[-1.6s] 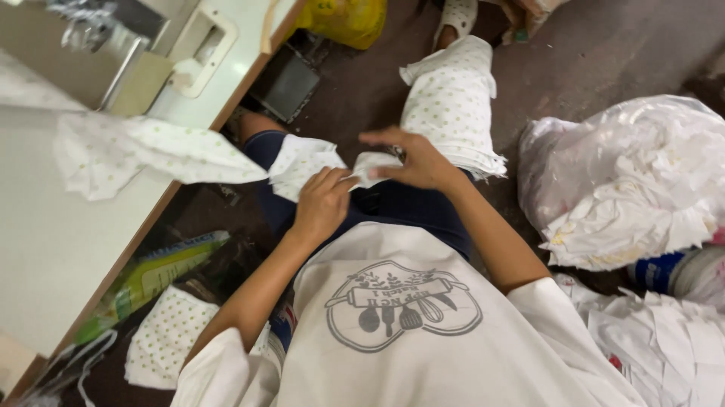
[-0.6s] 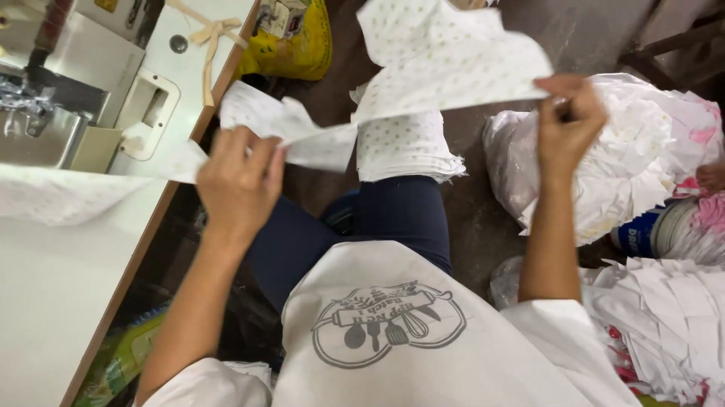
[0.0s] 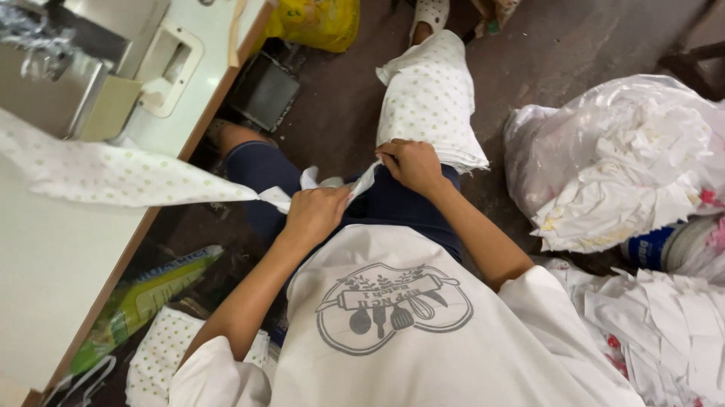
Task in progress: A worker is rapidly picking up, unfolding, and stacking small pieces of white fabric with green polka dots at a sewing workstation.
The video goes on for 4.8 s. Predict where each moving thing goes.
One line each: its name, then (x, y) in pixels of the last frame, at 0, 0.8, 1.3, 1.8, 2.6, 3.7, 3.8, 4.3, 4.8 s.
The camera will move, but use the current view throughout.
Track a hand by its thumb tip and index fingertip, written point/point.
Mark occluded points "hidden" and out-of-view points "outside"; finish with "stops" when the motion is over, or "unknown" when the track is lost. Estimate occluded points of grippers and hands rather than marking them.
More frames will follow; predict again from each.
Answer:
small black thread snips: (620, 98) (633, 87) (462, 153) (355, 169) (455, 117) (496, 154) (467, 151) (428, 199) (655, 76)
white green-dotted fabric piece: (340, 190) (468, 57) (422, 105) (399, 101) (399, 101) hidden hidden hidden hidden
white green-dotted fabric piece: (142, 176) (278, 136) (275, 175) (357, 192) (390, 132) (426, 104) (424, 105) (416, 122) (416, 122)
white green-dotted fabric piece: hidden (85, 159) (130, 167) (241, 171) (231, 186) (268, 178) (270, 181) (371, 229) (490, 61)
white green-dotted fabric piece: hidden hidden hidden (92, 169) (8, 191) (98, 176) (103, 180) (260, 197) (307, 116)
white green-dotted fabric piece: hidden hidden hidden hidden hidden hidden hidden (76, 185) (93, 192)
left hand: (345, 196)/(347, 198) (245, 158)/(262, 113) (330, 181)/(328, 176) (332, 185)/(336, 183) (229, 230)/(236, 221) (336, 180)/(335, 179) (340, 187)/(343, 183) (370, 217)/(378, 213) (301, 116)/(276, 118)
right hand: (383, 156)/(378, 154) (580, 74)/(587, 47) (448, 147)/(451, 134) (346, 190)/(337, 181) (410, 141)/(445, 115) (482, 146)/(490, 145) (454, 147)/(457, 133) (407, 223)/(403, 214) (608, 56)/(609, 45)

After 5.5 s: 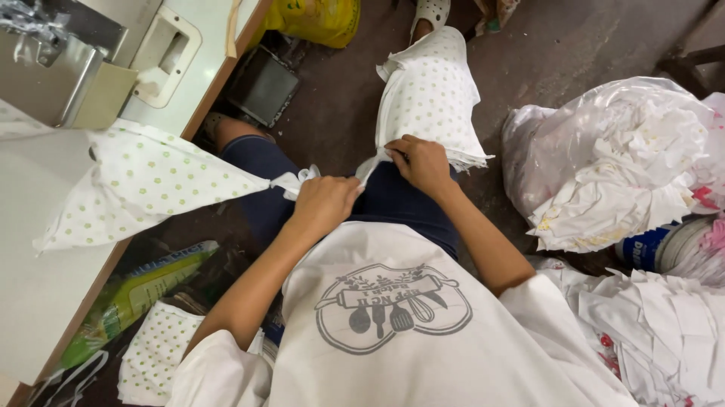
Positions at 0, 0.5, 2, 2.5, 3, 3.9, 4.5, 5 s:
small black thread snips: (594, 130) (543, 171) (488, 188) (700, 40) (617, 94) (488, 177) (608, 91) (614, 95)
white green-dotted fabric piece: (328, 181) (411, 209) (404, 113) hidden hidden hidden hidden hidden
white green-dotted fabric piece: (147, 183) (216, 221) (348, 185) (520, 14) (429, 101) (418, 108) (418, 108) hidden
white green-dotted fabric piece: hidden (33, 145) (216, 188) (299, 86) (340, 174) (399, 168) (495, 33) (430, 95)
white green-dotted fabric piece: hidden hidden hidden (66, 153) (155, 156) (191, 157) (327, 114) (346, 186)
white green-dotted fabric piece: hidden hidden hidden hidden (41, 164) outside (162, 133) (205, 159)
white green-dotted fabric piece: hidden hidden hidden hidden hidden hidden (39, 139) (57, 151)
left hand: (355, 189)/(352, 196) (255, 202)/(237, 201) (207, 200)/(194, 194) (291, 84)/(260, 90) (346, 181)/(332, 185) (218, 214)/(209, 212) (319, 108)/(307, 114) (348, 191)/(351, 190)
right hand: (392, 152)/(388, 148) (514, 209)/(520, 188) (448, 198)/(448, 190) (654, 28)/(666, 13) (485, 141)/(485, 137) (451, 185)/(444, 172) (591, 73)/(587, 58) (396, 159)/(394, 146)

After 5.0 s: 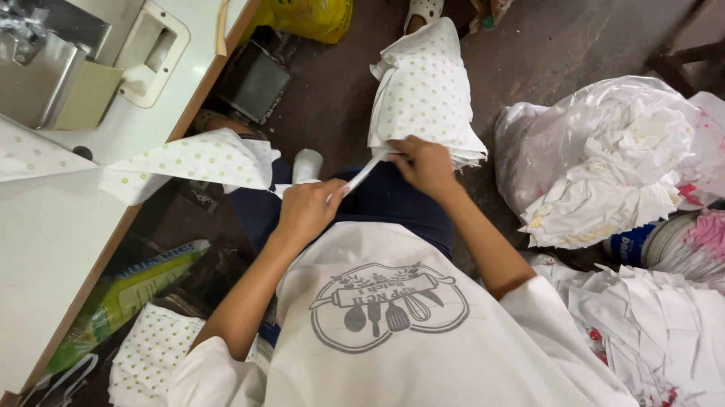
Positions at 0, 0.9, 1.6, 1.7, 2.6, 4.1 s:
small black thread snips: (608, 92) (621, 100) hidden hidden hidden hidden
white green-dotted fabric piece: (424, 93) (425, 121) hidden hidden hidden hidden
white green-dotted fabric piece: (340, 188) (489, 57) (410, 99) (410, 99) hidden hidden
white green-dotted fabric piece: (193, 162) (324, 130) (345, 170) (341, 174) (454, 70) (416, 95)
white green-dotted fabric piece: (34, 156) (64, 166) (119, 165) (123, 172) (315, 118) (377, 236)
white green-dotted fabric piece: hidden hidden outside outside (143, 172) (228, 232)
left hand: (341, 191)/(345, 191) (283, 127)/(278, 130) (338, 198)/(338, 203) (343, 207)/(345, 207) (309, 164)/(316, 159) (237, 243)/(250, 231)
right hand: (390, 158)/(388, 145) (587, 73)/(603, 72) (371, 154)/(360, 148) (365, 215)/(345, 194) (488, 140)/(491, 131) (470, 235)/(468, 223)

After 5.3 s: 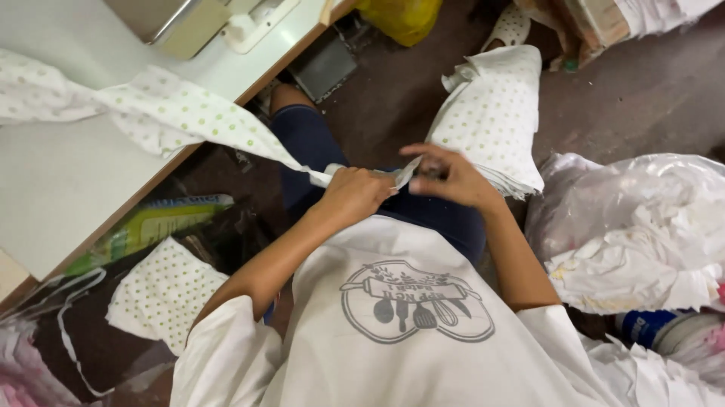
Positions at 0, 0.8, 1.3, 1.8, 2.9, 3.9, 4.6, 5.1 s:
small black thread snips: (432, 170) (640, 170) (480, 162) (423, 160) (710, 170) (453, 190) (607, 190) (442, 162)
white green-dotted fabric piece: (399, 176) (552, 80) (491, 106) (489, 126) (489, 126) hidden hidden hidden
white green-dotted fabric piece: (193, 116) (362, 101) (374, 157) (375, 165) (555, 86) (485, 108) hidden hidden
white green-dotted fabric piece: (40, 90) (219, 109) (268, 117) (242, 128) (461, 98) (360, 193) (560, 101) (528, 91)
white green-dotted fabric piece: hidden hidden (121, 110) (81, 103) (212, 96) (190, 109) (398, 109) (374, 165)
white green-dotted fabric piece: hidden hidden hidden hidden hidden (16, 66) (212, 97) (215, 111)
left hand: (389, 190)/(385, 194) (362, 118)/(363, 114) (376, 174)/(375, 169) (398, 183)/(398, 181) (382, 89)/(375, 91) (331, 195)/(330, 183) (377, 132)/(375, 134) (380, 178)/(370, 185)
right hand: (409, 189)/(402, 152) (608, 155)/(619, 135) (468, 160)/(470, 145) (403, 170)/(401, 157) (678, 132)/(686, 137) (431, 208)/(428, 199) (581, 174)/(589, 165) (428, 154)/(424, 148)

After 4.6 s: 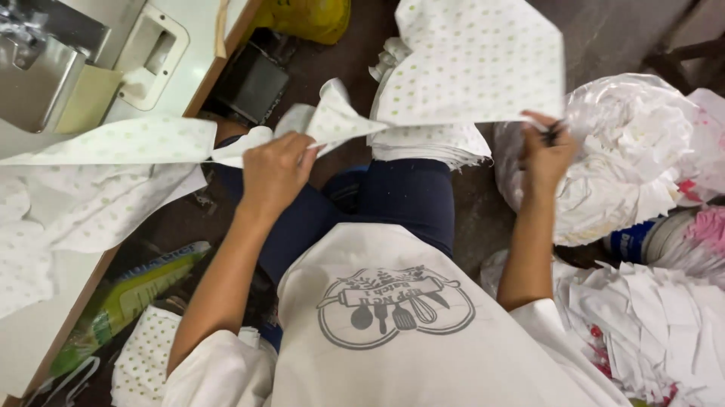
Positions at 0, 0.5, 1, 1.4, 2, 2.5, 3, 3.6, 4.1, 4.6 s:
small black thread snips: (552, 133) (391, 153) (512, 94) (576, 116) (395, 147) (568, 95) (537, 127) (386, 152) (546, 63) (473, 127)
white green-dotted fabric piece: (476, 68) (428, 77) (428, 77) (428, 77) hidden hidden hidden hidden hidden hidden
white green-dotted fabric piece: (317, 124) (316, 184) (379, 155) (474, 48) (403, 89) (403, 89) hidden hidden hidden hidden
white green-dotted fabric piece: (125, 170) (137, 180) (218, 211) (331, 137) (344, 167) (449, 144) (464, 58) (413, 93) (413, 93) hidden
white green-dotted fabric piece: (23, 243) (21, 246) (21, 264) (109, 202) (107, 196) (221, 241) (298, 125) (336, 178) (427, 135) (447, 65)
white green-dotted fabric piece: hidden hidden hidden hidden hidden outside (50, 204) (86, 231) (214, 186) (296, 115)
white green-dotted fabric piece: hidden hidden hidden hidden hidden hidden hidden outside (1, 264) (127, 192)
left hand: (315, 146)/(313, 149) (334, 189)/(327, 198) (135, 155)/(140, 150) (306, 148)/(313, 133) (351, 190)/(350, 195) (158, 187)/(175, 185) (310, 157)/(313, 152) (338, 200)/(340, 200) (177, 123)/(178, 125) (322, 168)/(327, 163)
right hand: (524, 125)/(529, 114) (376, 150)/(370, 144) (476, 115)/(483, 100) (550, 93)/(553, 102) (373, 149)/(368, 143) (530, 97)/(554, 79) (509, 124)/(516, 103) (361, 166)/(353, 153) (507, 54)/(500, 39) (475, 141)/(475, 138)

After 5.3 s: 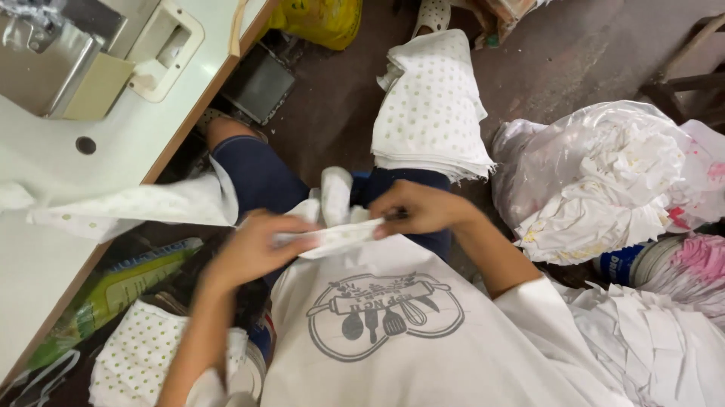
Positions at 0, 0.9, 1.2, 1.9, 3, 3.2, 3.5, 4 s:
small black thread snips: (395, 213) hidden hidden (654, 111) (382, 210) (506, 187) (649, 96) (480, 160)
white green-dotted fabric piece: (340, 232) (422, 108) (416, 136) (416, 136) hidden hidden hidden hidden
white green-dotted fabric piece: (147, 206) (311, 184) (305, 200) (515, 86) (396, 141) (396, 141) (396, 141) hidden
white green-dotted fabric piece: hidden (133, 194) (137, 203) (315, 155) (336, 210) (393, 221) (504, 77) (423, 105)
white green-dotted fabric piece: hidden hidden (3, 221) (80, 235) (103, 242) (248, 245) (291, 134) (316, 191)
white green-dotted fabric piece: hidden hidden hidden hidden hidden (83, 244) (93, 205) (165, 187)
white green-dotted fabric piece: hidden hidden hidden hidden hidden outside outside (20, 248)
left hand: (316, 243)/(322, 233) (335, 188)/(334, 188) (342, 196)/(336, 206) (303, 150)/(309, 151) (353, 223)/(359, 217) (223, 243)/(236, 232) (258, 134)/(243, 154) (335, 194)/(325, 197)
right hand: (373, 234)/(364, 229) (475, 146)/(478, 144) (366, 160)/(363, 158) (614, 84)/(644, 84) (367, 235)/(349, 221) (488, 215)/(482, 210) (620, 53)/(634, 64) (470, 155)/(474, 150)

